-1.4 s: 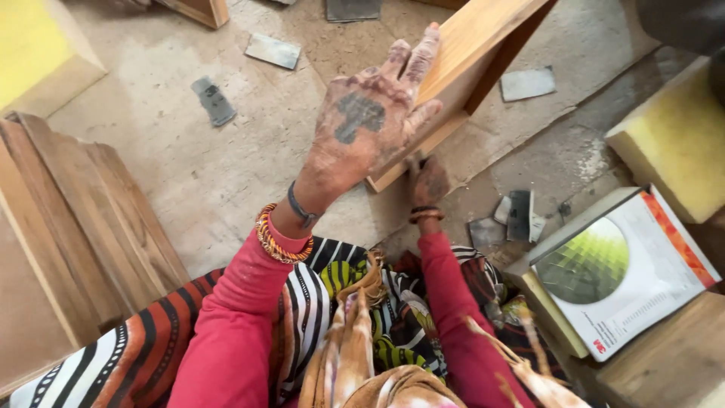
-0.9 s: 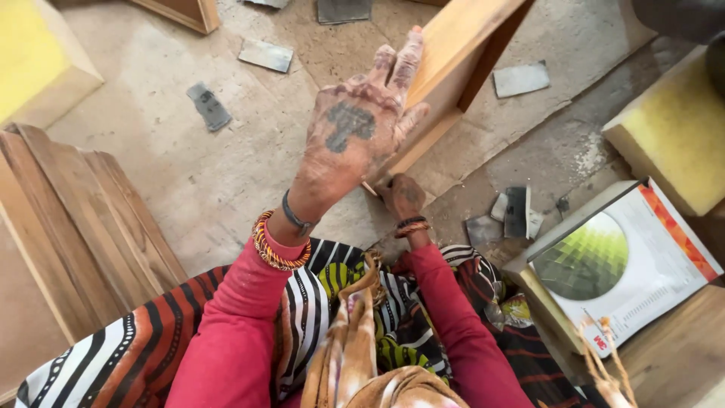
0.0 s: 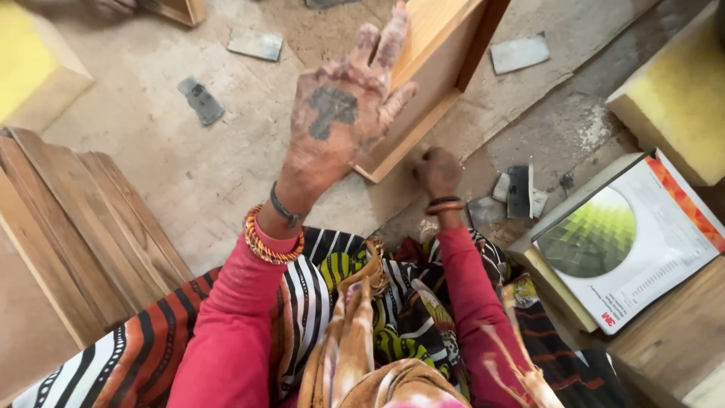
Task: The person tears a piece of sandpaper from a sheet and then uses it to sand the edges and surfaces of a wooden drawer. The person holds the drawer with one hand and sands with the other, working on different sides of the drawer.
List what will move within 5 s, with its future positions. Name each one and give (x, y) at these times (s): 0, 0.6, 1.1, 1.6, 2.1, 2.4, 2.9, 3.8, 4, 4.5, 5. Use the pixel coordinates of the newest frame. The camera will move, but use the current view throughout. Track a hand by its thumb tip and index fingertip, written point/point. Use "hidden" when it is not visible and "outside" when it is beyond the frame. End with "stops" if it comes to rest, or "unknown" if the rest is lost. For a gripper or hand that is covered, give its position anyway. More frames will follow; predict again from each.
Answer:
small folded sandpaper piece: (399, 159) (409, 152) (387, 171) (436, 125) (440, 123) (412, 154) (434, 132) (407, 167) (383, 177) (449, 112) (455, 112)
left hand: (404, 90)/(386, 31) (411, 86)/(395, 28) (404, 97)/(390, 29) (411, 90)/(394, 15) (417, 90)/(401, 8) (408, 77)/outside (411, 86)/(395, 9) (399, 96)/(381, 14) (396, 93)/(380, 8) (409, 100)/(398, 29) (406, 91)/(401, 6)
right hand: (405, 155)/(419, 159) (406, 143)/(418, 146) (373, 174)/(388, 177) (423, 115)/(438, 118) (427, 114)/(440, 125) (401, 143)/(413, 144) (423, 125)/(435, 134) (394, 170)/(411, 176) (373, 178)/(386, 179) (434, 111)/(450, 118) (443, 104)/(456, 116)

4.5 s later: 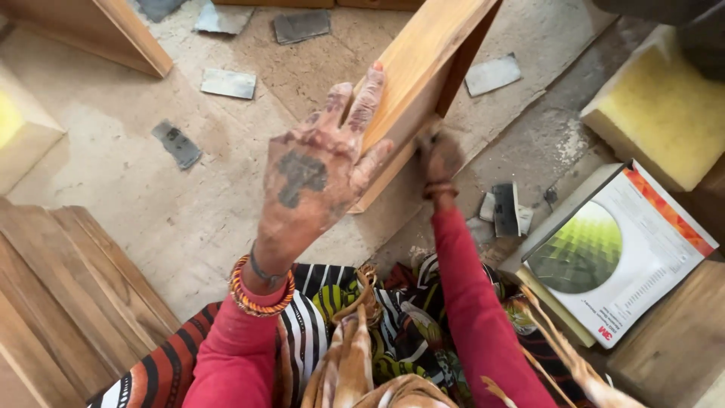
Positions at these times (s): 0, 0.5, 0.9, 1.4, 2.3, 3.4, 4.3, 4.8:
shallow wooden drawer: (413, 104) (411, 100) (407, 102) (404, 99) (364, 62) (342, 117) stops
small folded sandpaper piece: (429, 133) (435, 132) (372, 195) (416, 153) (407, 167) (417, 117) (402, 97) (394, 114)
left hand: (385, 141)/(367, 73) (381, 135)/(366, 55) (388, 129)/(370, 49) (375, 127)/(359, 55) (340, 131)/(310, 102) (336, 101)/(304, 64) (339, 104)/(306, 65) (341, 111)/(307, 70)
right hand: (414, 133)/(431, 138) (422, 125)/(436, 136) (362, 192)/(377, 196) (398, 145)/(416, 148) (393, 177)/(387, 153) (418, 121)/(419, 112) (415, 104)/(398, 72) (411, 123)/(392, 93)

